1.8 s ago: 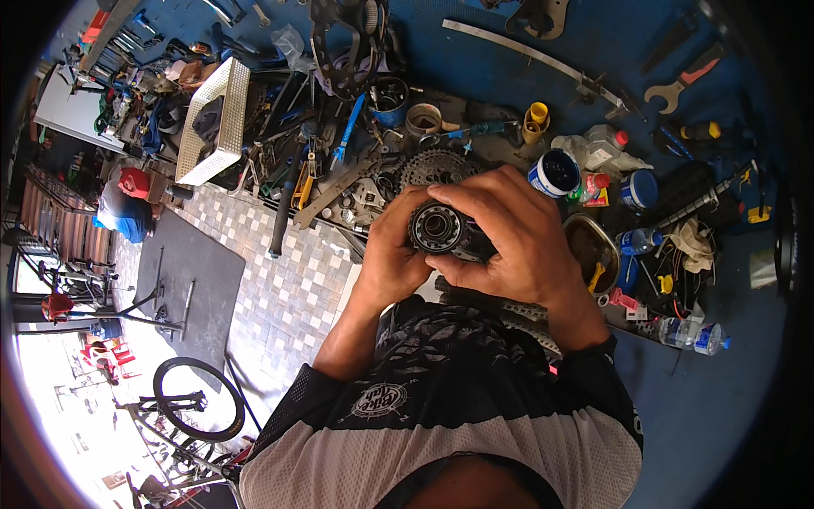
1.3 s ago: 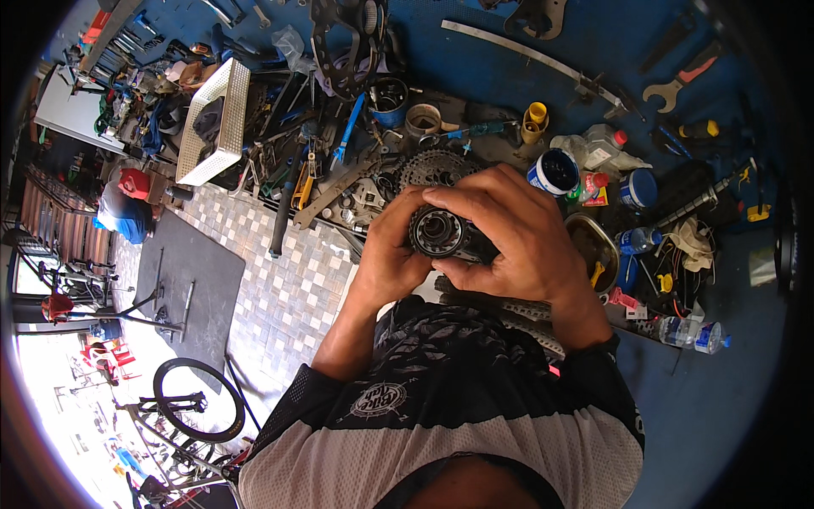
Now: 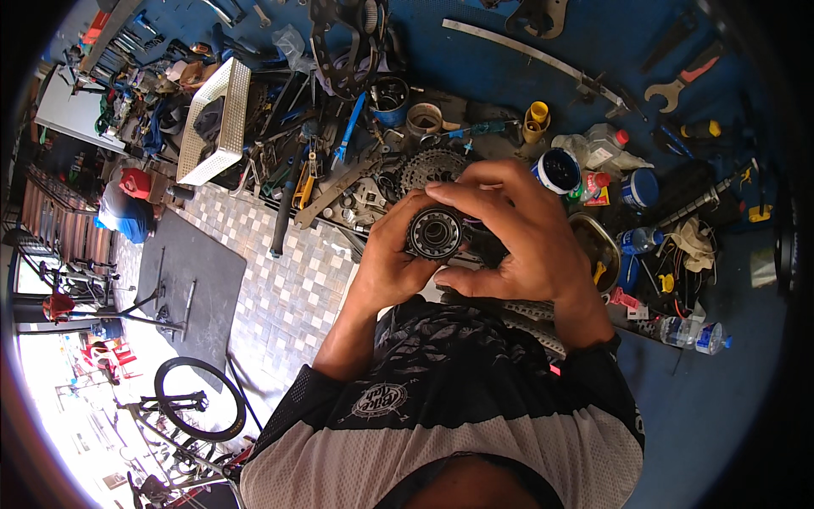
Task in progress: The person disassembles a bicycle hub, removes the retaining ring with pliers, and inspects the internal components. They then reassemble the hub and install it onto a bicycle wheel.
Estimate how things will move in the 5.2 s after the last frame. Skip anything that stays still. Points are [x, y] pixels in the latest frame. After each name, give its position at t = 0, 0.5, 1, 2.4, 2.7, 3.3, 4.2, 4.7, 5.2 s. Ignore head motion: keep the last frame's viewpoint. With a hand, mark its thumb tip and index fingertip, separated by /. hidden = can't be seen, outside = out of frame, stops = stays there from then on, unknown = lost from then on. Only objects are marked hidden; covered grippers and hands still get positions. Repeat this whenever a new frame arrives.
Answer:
black freehub body with bearings: [435, 232] [431, 228] [436, 232] [403, 223] [408, 221] [424, 225] [435, 232] stops
left hand: [444, 257]/[447, 203] [443, 251]/[444, 206] [441, 250]/[449, 205] [428, 232]/[421, 216] [432, 232]/[424, 214] [455, 246]/[438, 210] [465, 263]/[449, 209] [459, 263]/[437, 198] [460, 260]/[441, 199]
right hand: [444, 268]/[438, 193] [446, 270]/[441, 217] [444, 259]/[445, 217] [488, 232]/[486, 222] [474, 247]/[474, 236] [479, 240]/[487, 231] [449, 225]/[449, 209] stops

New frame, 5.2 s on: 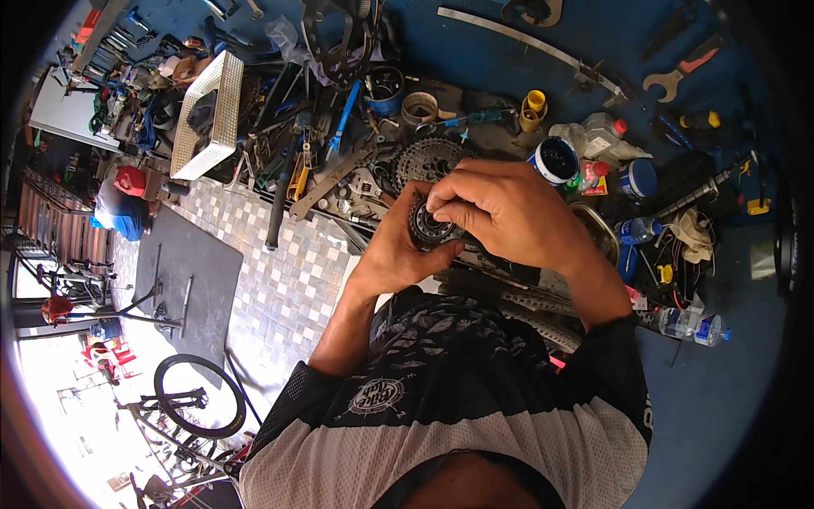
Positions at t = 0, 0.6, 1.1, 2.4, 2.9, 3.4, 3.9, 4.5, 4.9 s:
black freehub body with bearings: [432, 220] [430, 224] [432, 222] [413, 207] [419, 209] [426, 208] stops
purple-handled scissor blade: hidden hidden hidden [486, 206] [487, 206] [540, 129] [539, 133] [529, 143] [536, 218]
left hand: [457, 250]/[437, 187] [454, 247]/[444, 205] [445, 232]/[446, 205] [416, 213]/[424, 190] [426, 217]/[427, 188] [430, 212]/[436, 188] [440, 214]/[441, 185] stops
right hand: [441, 212]/[440, 200] [446, 223]/[438, 209] [461, 225]/[442, 212] [497, 208]/[497, 200] [498, 209]/[498, 201] [541, 133]/[532, 128] [513, 152]/[506, 125] [475, 176]/[471, 151] [454, 211]/[454, 196]

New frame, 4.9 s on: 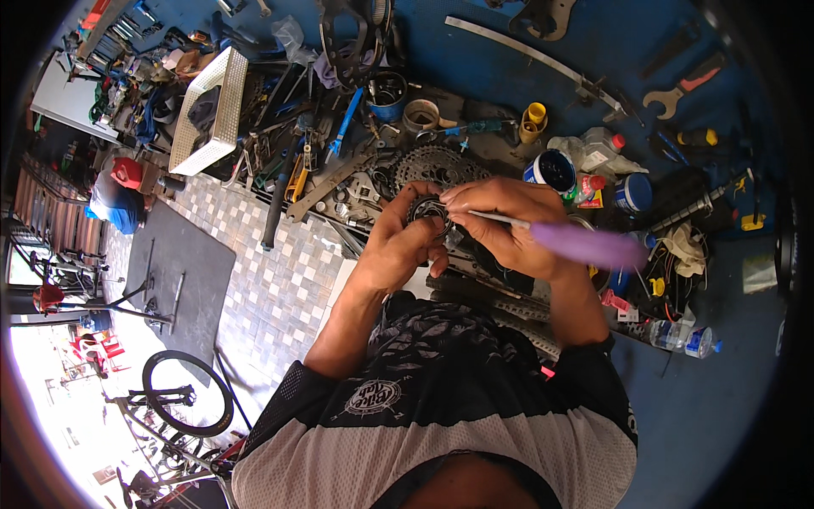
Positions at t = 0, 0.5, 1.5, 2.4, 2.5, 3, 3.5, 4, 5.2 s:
black freehub body with bearings: [429, 214] [429, 215] [429, 214] [429, 213] [418, 206] [425, 197] [424, 198] [425, 201] [425, 215]
purple-handled scissor blade: [537, 229] [537, 227] [575, 226] [559, 218] [579, 193] [581, 171] [528, 145] [521, 148] [523, 166]
left hand: [437, 219]/[440, 191] [437, 219]/[441, 193] [434, 216]/[443, 192] [451, 227]/[450, 199] [440, 228]/[443, 202] [456, 208]/[454, 204] [461, 212]/[458, 208] [463, 214]/[461, 196] [458, 225]/[439, 217]
right hand: [456, 219]/[457, 204] [459, 219]/[459, 205] [483, 220]/[490, 210] [466, 214]/[470, 204] [495, 190]/[501, 178] [517, 179]/[514, 169] [461, 169]/[460, 163] [452, 174]/[450, 168] [445, 203]/[447, 196]

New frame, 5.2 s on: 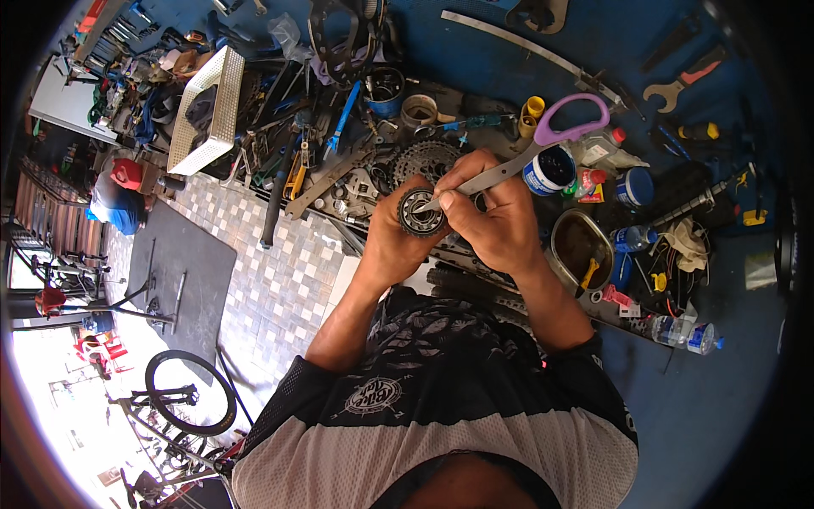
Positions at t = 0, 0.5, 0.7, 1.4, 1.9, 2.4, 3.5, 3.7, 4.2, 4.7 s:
black freehub body with bearings: [422, 211] [422, 204] [424, 205] [428, 204] [425, 198] [392, 215] [376, 239] [386, 246] [406, 245] [412, 246]
purple-handled scissor blade: [521, 160] [572, 185] [573, 202] [555, 255] [566, 227] [524, 179] stops
left hand: [456, 220]/[437, 213] [446, 204]/[426, 198] [432, 209]/[423, 197] [433, 208]/[422, 194] [442, 197]/[425, 190] [423, 214]/[409, 217] [406, 239]/[393, 240] [415, 248]/[399, 249] [435, 250]/[425, 239] [439, 252]/[429, 238]
right hand: [442, 198]/[444, 191] [473, 196]/[478, 184] [469, 205]/[473, 191] [457, 217]/[465, 205] [465, 208]/[471, 192] [527, 218]/[528, 215] [536, 205]/[540, 196] [528, 233]/[530, 226] [498, 245]/[511, 232] [497, 248]/[510, 238]

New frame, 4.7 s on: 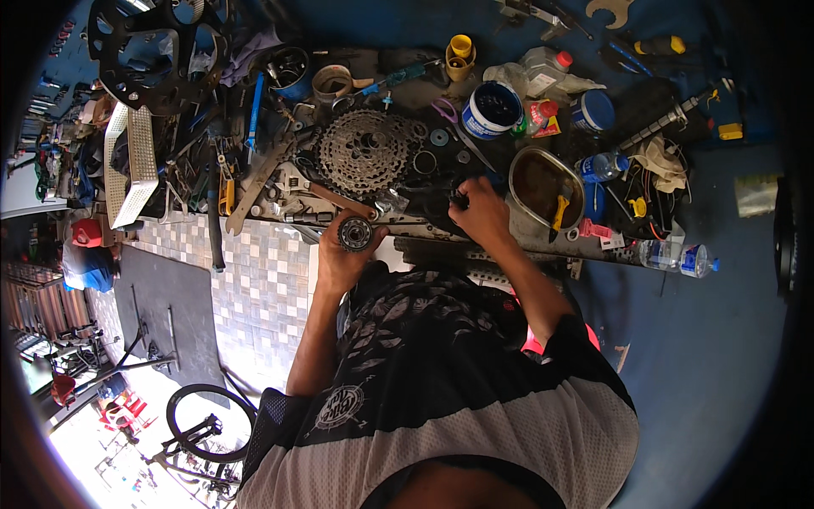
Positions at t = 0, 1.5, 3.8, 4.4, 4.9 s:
black freehub body with bearings: [355, 233] [338, 209] [361, 217] stops
thin metal ring: [457, 193] [399, 199] [361, 224] [355, 221] [364, 213]
left hand: [385, 231]/[371, 219] [391, 208]/[385, 202] [385, 210]/[361, 194] [385, 210]/[359, 186] [390, 213]/[362, 195]
right hand: [452, 206]/[464, 192] [433, 199]/[419, 162] [376, 224]/[371, 202] [379, 232]/[361, 215] [380, 212]/[372, 183]

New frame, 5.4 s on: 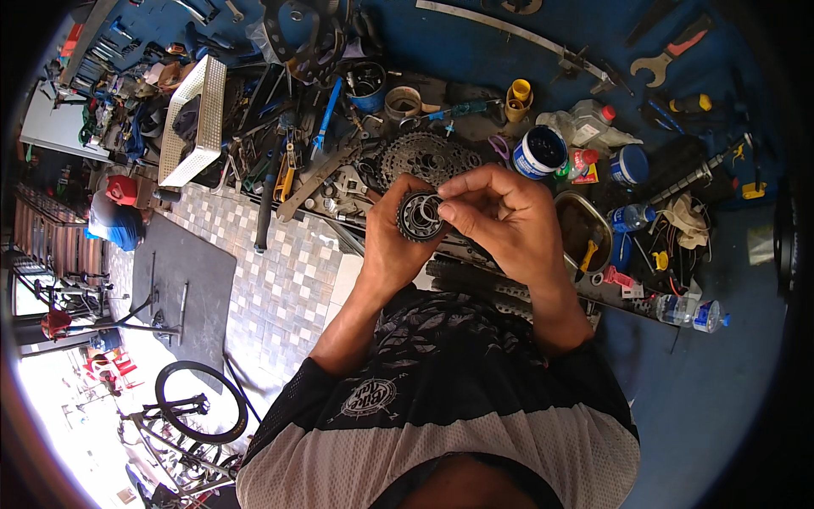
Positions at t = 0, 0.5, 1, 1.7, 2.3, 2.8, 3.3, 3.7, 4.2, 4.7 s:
left hand: [447, 218]/[427, 199] [447, 215]/[425, 194] [448, 215]/[426, 195] [440, 216]/[422, 195] [432, 217]/[420, 193] [437, 221]/[423, 192] [440, 245]/[431, 192] [432, 226]/[433, 194] [431, 223]/[419, 184] [425, 220]/[415, 180]

